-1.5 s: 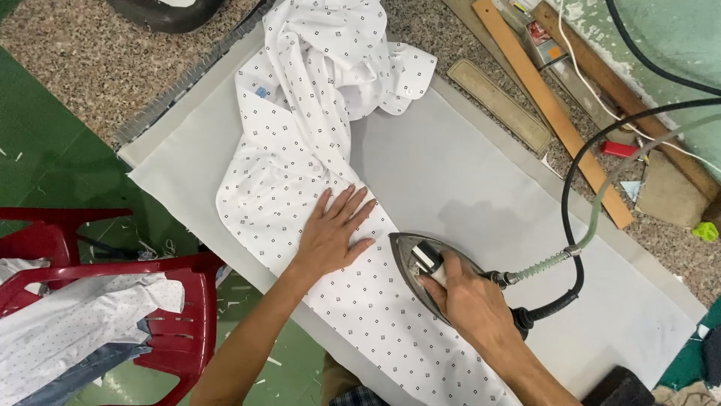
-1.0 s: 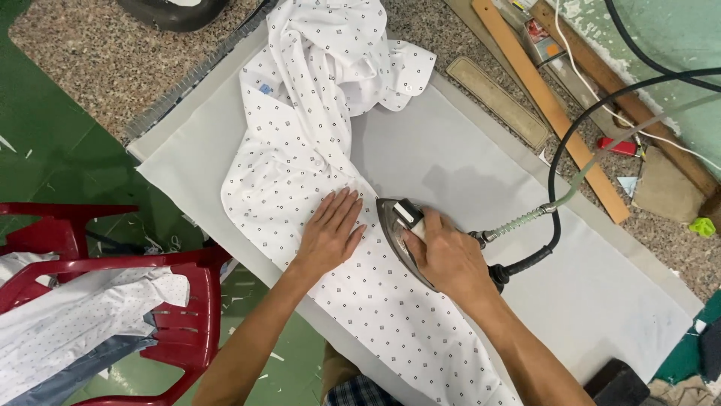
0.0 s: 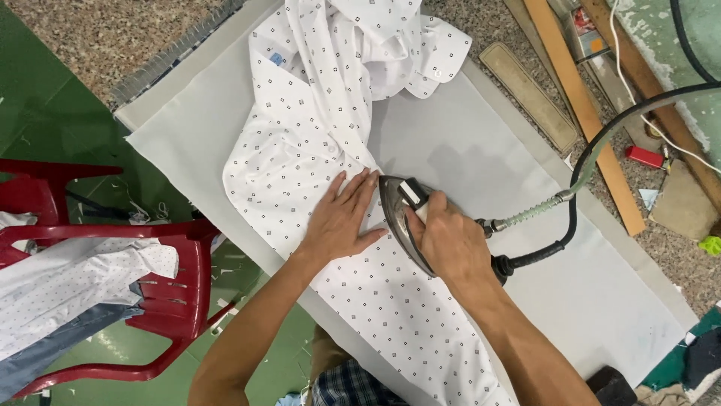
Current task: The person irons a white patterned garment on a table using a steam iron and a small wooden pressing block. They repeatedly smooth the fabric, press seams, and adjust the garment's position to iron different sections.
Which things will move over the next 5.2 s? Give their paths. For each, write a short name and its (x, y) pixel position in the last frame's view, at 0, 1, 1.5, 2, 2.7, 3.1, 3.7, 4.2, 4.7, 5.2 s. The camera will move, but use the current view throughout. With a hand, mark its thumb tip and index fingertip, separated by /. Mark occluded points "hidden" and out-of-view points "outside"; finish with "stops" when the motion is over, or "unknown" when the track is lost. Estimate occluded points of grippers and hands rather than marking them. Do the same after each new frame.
steam iron: (426, 223) (443, 243) (443, 243) (429, 228) (454, 266) (448, 268) (381, 212) (363, 220) (394, 218) (356, 238)
dark wooden pressing block: (611, 388) (589, 402) outside (338, 274) (530, 204) (516, 195) stops
left hand: (387, 231)/(377, 177) outside/(519, 382) outside (353, 305)/(328, 247) (521, 197)/(553, 172) (388, 264)/(362, 228) (327, 239)/(288, 216) (320, 242)/(274, 221) (317, 243)/(273, 221) (257, 274)/(222, 259)
right hand: (409, 213)/(436, 213) outside outside (416, 213)/(434, 200) (440, 251)/(453, 237) (437, 256)/(454, 237) (348, 214)/(372, 196) (329, 222)/(349, 206) (364, 218)/(392, 199) (322, 241)/(345, 221)

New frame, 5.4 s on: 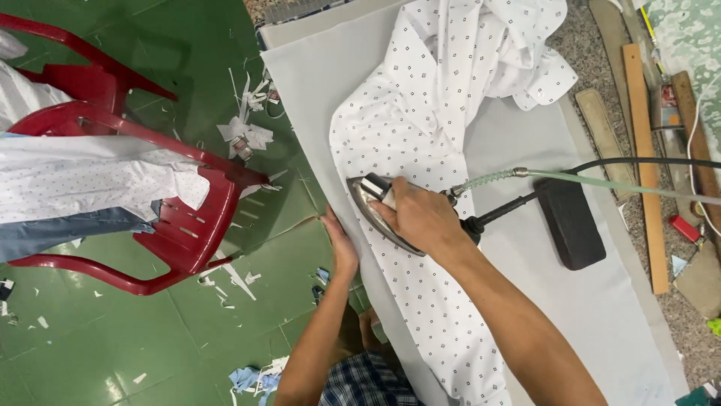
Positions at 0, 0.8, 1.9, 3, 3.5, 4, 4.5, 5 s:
steam iron: (401, 213) (406, 275) (500, 215) (609, 373) (540, 271) (511, 206) (514, 202) (517, 205)
dark wooden pressing block: (570, 221) (570, 221) (570, 221) (486, 239) (402, 214) (395, 205) (407, 222) (434, 246)
left hand: (319, 215)/(327, 197) (301, 250)/(299, 219) (403, 213)/(375, 176) (479, 261)/(502, 237) (410, 236)/(416, 209) (406, 226)/(409, 202) (417, 246)/(422, 216) (441, 272)/(449, 240)
right hand: (376, 205)/(398, 196) (378, 268)/(398, 267) (480, 201)/(498, 204) (626, 352)/(629, 349) (532, 255)/(545, 245) (497, 188)/(517, 191) stops

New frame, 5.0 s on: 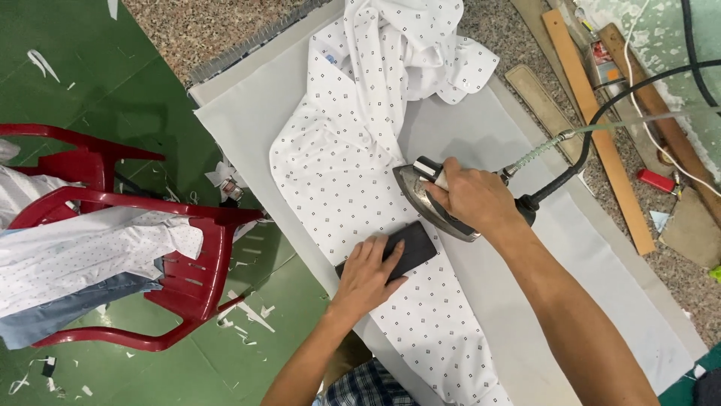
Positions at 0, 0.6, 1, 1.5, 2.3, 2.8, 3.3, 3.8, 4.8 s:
steam iron: (453, 198) (452, 197) (451, 195) (475, 210) (552, 278) (554, 279) (547, 272) (440, 196) (439, 190)
dark wooden pressing block: (391, 254) (390, 251) (390, 250) (389, 246) (426, 238) (472, 228) (399, 225) (344, 227) (346, 225)
left hand: (405, 277)/(404, 245) (407, 280)/(405, 246) (408, 280)/(404, 245) (408, 277)/(402, 243) (423, 265)/(414, 221) (503, 218)/(458, 207) (422, 262)/(381, 195) (385, 256)/(380, 203) (369, 253)/(365, 209)
right hand: (431, 184)/(454, 181) (430, 190)/(454, 180) (434, 190)/(455, 180) (476, 213)/(477, 195) (550, 283)/(550, 284) (550, 282)/(547, 281) (547, 268)/(555, 266) (415, 191)/(432, 170) (416, 186)/(436, 177)

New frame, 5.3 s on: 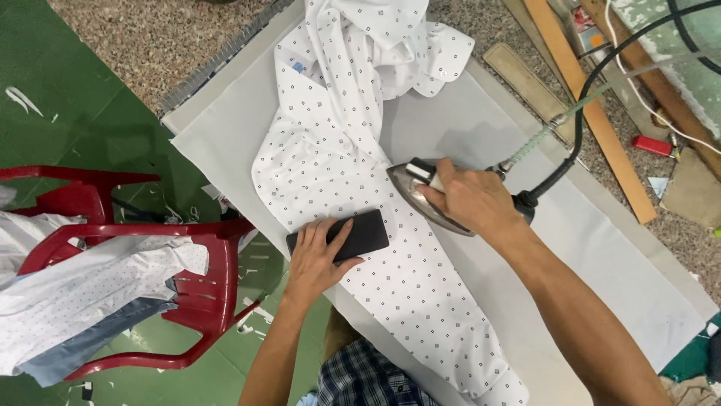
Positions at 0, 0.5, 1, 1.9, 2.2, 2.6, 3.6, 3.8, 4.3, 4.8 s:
steam iron: (448, 196) (559, 245) (566, 268) (595, 304) (595, 304) (595, 304) (595, 304) (595, 304) (595, 304) (589, 301)
dark wooden pressing block: (340, 237) (366, 219) (390, 186) (384, 193) stops
white patterned shirt: (324, 169) (324, 169) (324, 169) (324, 169) (324, 169) (324, 169) (343, 196) (340, 194) (312, 139) (312, 139)
left hand: (363, 260)/(353, 221) (381, 245)/(382, 214) (415, 228)/(410, 189) (468, 365)/(458, 321) (463, 357)/(453, 314) (462, 394)/(449, 357) outside/(508, 375) (511, 395)/(500, 356) (504, 375)/(503, 341) (501, 374)/(500, 340)
right hand: (424, 189)/(447, 179) (559, 273)/(594, 244) (579, 313)/(596, 280) (516, 394)/(524, 361) outside/(610, 395) (603, 350)/(633, 343) (514, 352)/(511, 348) (515, 353)/(511, 347) (560, 361)/(570, 351) (584, 275)/(602, 251)

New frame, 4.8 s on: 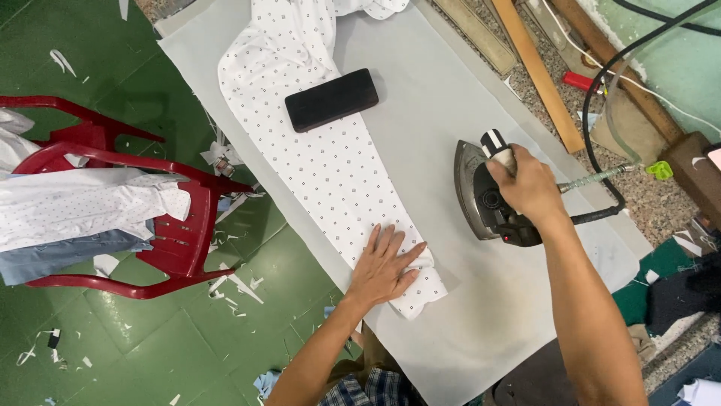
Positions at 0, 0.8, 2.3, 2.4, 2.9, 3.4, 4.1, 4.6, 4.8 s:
steam iron: (498, 192) (397, 197) (503, 169) (500, 171) (492, 172) (434, 168) (302, 208) (311, 266) (309, 296)
dark wooden pressing block: (331, 99) (331, 99) (377, 206) (381, 208) (336, 215) (303, 129) (309, 116) (299, 138) (307, 189)
left hand: (418, 272)/(424, 246) (417, 277)/(420, 255) (366, 223)/(391, 208) (370, 226)/(393, 211) (326, 227)/(351, 218) (295, 148)/(301, 121) (294, 121)/(307, 107) (286, 158)/(309, 137) (293, 209)/(320, 199)
right hand: (492, 163)/(515, 150) (378, 172)/(400, 177) (494, 198)/(514, 171) (487, 204)/(512, 172) (496, 217)/(517, 179) (418, 156)/(450, 153) (296, 189)/(315, 207) (315, 243)/(329, 261) (315, 277)/(330, 292)

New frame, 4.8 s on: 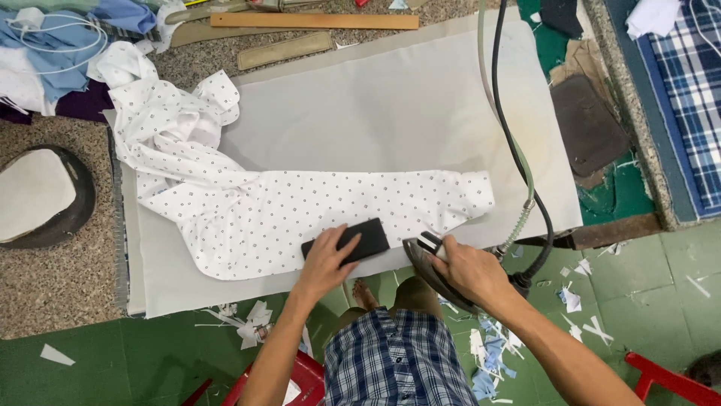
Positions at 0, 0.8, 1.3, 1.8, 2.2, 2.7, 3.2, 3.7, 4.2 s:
steam iron: (448, 271) (347, 197) (351, 179) (522, 108) (549, 126) (510, 79) (488, 100) (417, 131) hidden
dark wooden pressing block: (347, 244) (268, 237) (267, 237) (339, 186) (416, 89) (444, 47) (444, 47) (444, 47) hidden
left hand: (359, 262)/(363, 234) (286, 240)/(265, 233) (275, 245)/(264, 235) (357, 196)/(340, 178) (439, 92)/(433, 73) (396, 132)/(373, 104) (376, 198)/(345, 180) (204, 270)/(194, 255) (129, 264)/(106, 262)
right hand: (432, 262)/(449, 258) (332, 220)/(345, 202) (333, 190)/(349, 179) (494, 92)/(511, 91) (512, 124)/(526, 122) (478, 67)/(497, 69) (501, 135)/(517, 81) (305, 213)/(301, 192) (93, 207)/(108, 191)

